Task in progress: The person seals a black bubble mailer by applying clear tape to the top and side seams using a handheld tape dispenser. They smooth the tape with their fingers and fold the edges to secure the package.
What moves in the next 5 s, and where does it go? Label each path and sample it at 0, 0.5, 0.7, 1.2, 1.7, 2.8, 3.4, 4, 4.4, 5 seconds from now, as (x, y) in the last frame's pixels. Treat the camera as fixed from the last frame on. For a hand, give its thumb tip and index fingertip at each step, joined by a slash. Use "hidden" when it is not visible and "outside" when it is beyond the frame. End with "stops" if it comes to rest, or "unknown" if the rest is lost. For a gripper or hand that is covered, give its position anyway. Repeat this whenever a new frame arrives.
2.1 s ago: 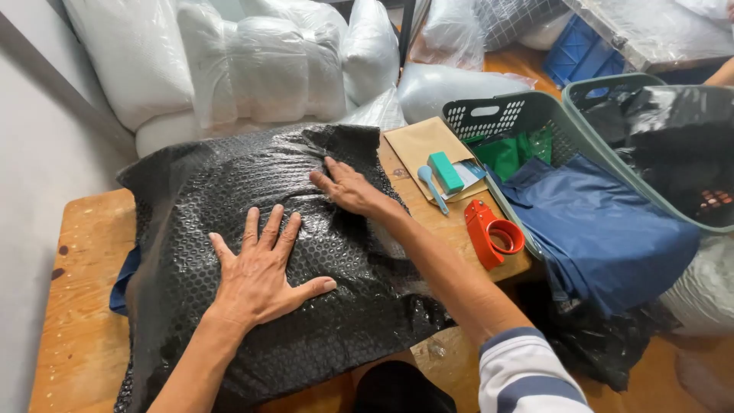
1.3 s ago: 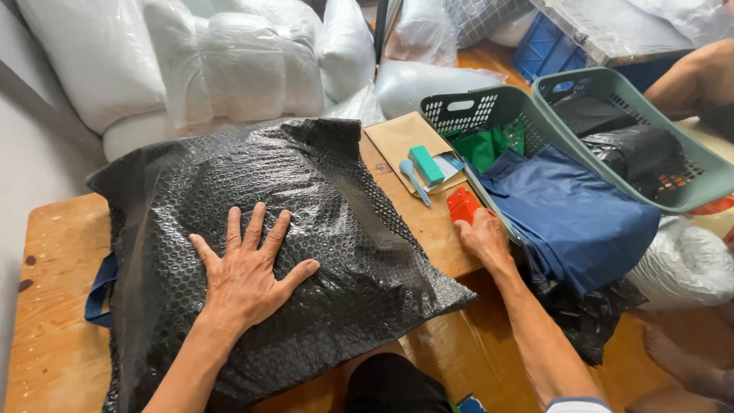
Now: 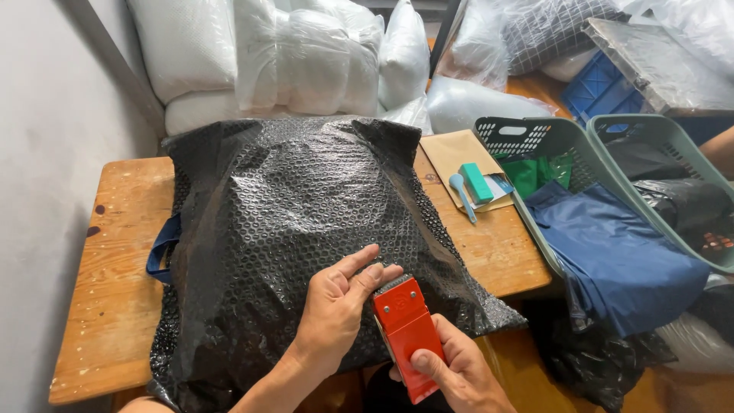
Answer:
red tape dispenser: (408, 336) (402, 342) (402, 345) (405, 350) (403, 352) (407, 347) (406, 345) (435, 331) (529, 241) (517, 247)
left hand: (379, 265)/(378, 244) (367, 266)/(368, 247) (373, 270)/(374, 252) (371, 265)/(371, 246) (323, 246)/(394, 264) (401, 313)/(376, 238) (398, 311)/(394, 244) (420, 327)/(441, 306) (309, 230)/(323, 193) (300, 216)/(322, 184)
right hand: (417, 351)/(402, 332) (402, 360)/(389, 347) (405, 368)/(391, 358) (414, 371)/(391, 342) (403, 373)/(400, 366) (409, 358)/(386, 342) (408, 355)/(389, 345) (440, 339)/(415, 327) (508, 251)/(529, 260) (495, 252)/(513, 257)

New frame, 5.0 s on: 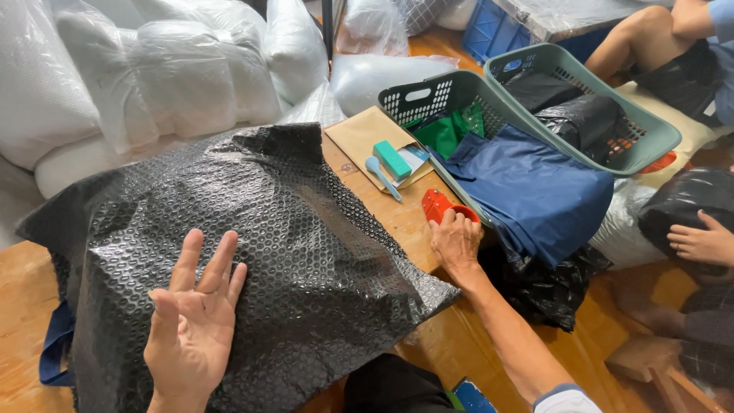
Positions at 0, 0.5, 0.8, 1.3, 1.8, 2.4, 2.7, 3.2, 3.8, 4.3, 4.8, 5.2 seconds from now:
black bubble mailer wrap: (227, 271) (227, 271) (227, 271) (227, 271) (227, 271) (227, 271) (227, 271) (179, 316) (210, 290) (243, 277) (234, 272) (230, 269)
clear tape strip: hidden hidden (267, 273) (258, 274) (262, 272) (264, 270) (263, 271) (268, 262) (303, 222) hidden hidden hidden
left hand: (156, 287)/(198, 229) (110, 324)/(213, 237) (115, 328)/(215, 241) (179, 368)/(218, 252) (233, 369)/(223, 251) (242, 360)/(221, 245) (251, 357)/(235, 243) (268, 350)/(211, 244) (245, 230)/(223, 204) (193, 197)/(181, 177) (191, 197)/(177, 187) (191, 194)/(171, 187)
right hand: (430, 223)/(447, 222) (384, 213)/(379, 202) (275, 267)/(265, 251) (279, 264)/(275, 254) (281, 263)/(281, 255) (281, 264)/(284, 254) (277, 264)/(281, 254) (280, 257)/(283, 252) (315, 232)/(320, 202) (288, 169)/(315, 111) (267, 170)/(276, 108) (266, 176)/(251, 115)

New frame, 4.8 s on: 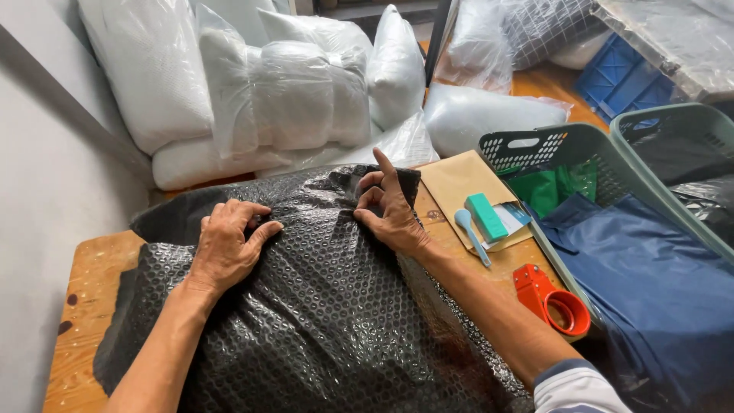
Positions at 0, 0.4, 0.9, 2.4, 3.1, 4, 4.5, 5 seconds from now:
black bubble mailer wrap: (300, 304) (295, 298) (284, 308) (327, 290) (322, 289) (328, 284) (327, 285) (323, 289)
left hand: (280, 227)/(269, 213) (280, 224)/(263, 213) (235, 220)/(211, 219) (347, 215)/(344, 204) (347, 214)/(342, 204) (355, 210)/(343, 200) (345, 216)/(340, 200) (344, 213)/(334, 195)
right hand: (356, 211)/(380, 150) (354, 216)/(354, 154) (358, 211)/(360, 158) (373, 215)/(393, 171) (367, 205)/(381, 170) (353, 215)/(372, 168) (351, 218)/(372, 176) (347, 208)/(369, 185)

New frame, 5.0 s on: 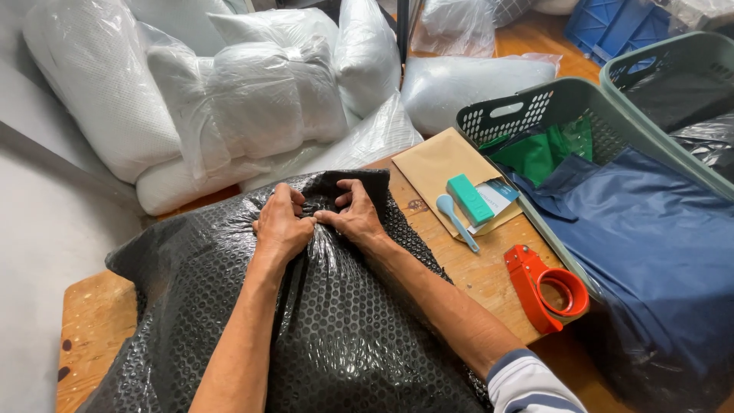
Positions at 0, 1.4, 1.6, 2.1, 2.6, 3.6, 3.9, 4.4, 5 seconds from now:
black bubble mailer wrap: (295, 305) (294, 304) (296, 304) (286, 327) (288, 329) (276, 339) (270, 350) (274, 351) (269, 353)
left hand: (313, 220)/(301, 202) (308, 202)/(302, 203) (304, 192)/(300, 200) (215, 190)/(219, 198) (187, 285)/(184, 272) (143, 266)/(123, 278) (196, 275)/(191, 257) (192, 328)/(158, 300) (201, 397)/(183, 344)
right hand: (317, 214)/(340, 184) (306, 238)/(308, 203) (304, 243)/(323, 212) (260, 297)/(286, 228) (275, 293)/(296, 224) (209, 354)/(218, 270) (212, 354)/(223, 271) (211, 352)/(223, 272) (207, 359)/(219, 275)

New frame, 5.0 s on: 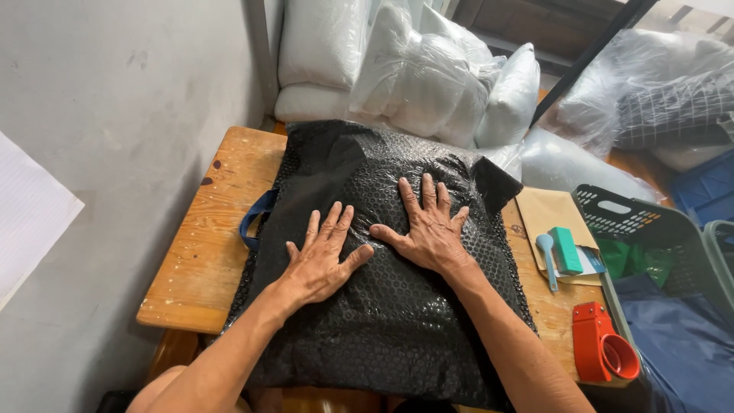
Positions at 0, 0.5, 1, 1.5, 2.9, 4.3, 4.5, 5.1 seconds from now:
red tape dispenser: (603, 344) (603, 344) (603, 344) (601, 332) (498, 361) (475, 367) (472, 369) (469, 371)
left hand: (373, 248)/(353, 210) (406, 209)/(391, 182) (413, 220)/(373, 171) (409, 225)/(372, 167) (461, 266)/(484, 244) (459, 274)/(461, 285) (464, 292)/(453, 282) (467, 294)/(465, 260)
right hand: (372, 229)/(401, 180) (380, 223)/(399, 180) (444, 234)/(469, 184) (570, 329)/(605, 341) (526, 379)/(493, 332) (488, 382)/(464, 355) (482, 387)/(465, 360) (443, 407)/(450, 379)

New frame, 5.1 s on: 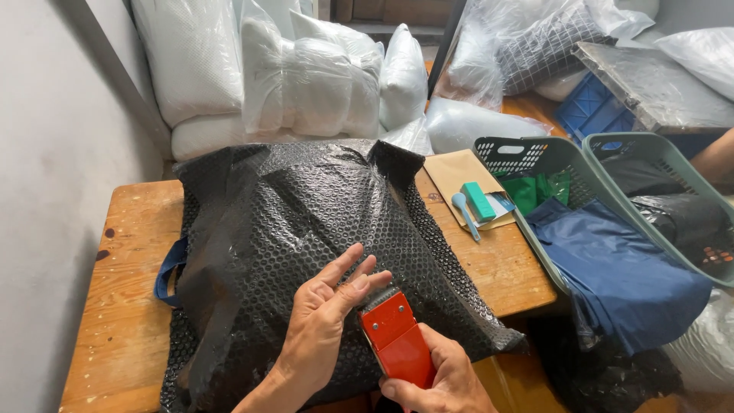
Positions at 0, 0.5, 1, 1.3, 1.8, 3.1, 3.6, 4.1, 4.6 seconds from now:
red tape dispenser: (398, 343) (403, 351) (399, 353) (393, 358) (394, 352) (407, 349) (442, 340) (516, 256) (515, 254)
clear tape strip: hidden (380, 299) (376, 299) (372, 302) (374, 297) (393, 298) (374, 283) (353, 266) (349, 267)
left hand: (365, 276)/(366, 244) (372, 280)/(370, 247) (366, 281)/(362, 246) (367, 280)/(359, 244) (313, 269)/(339, 324) (393, 326)/(399, 271) (426, 345)/(439, 316) (308, 265)/(339, 223) (267, 256)/(339, 220)
right hand: (384, 385)/(386, 357) (393, 397)/(384, 342) (387, 398)/(390, 367) (380, 402)/(384, 370) (383, 396)/(388, 369) (390, 390)/(399, 365) (424, 366)/(422, 340) (496, 267)/(513, 266) (505, 248)/(534, 237)

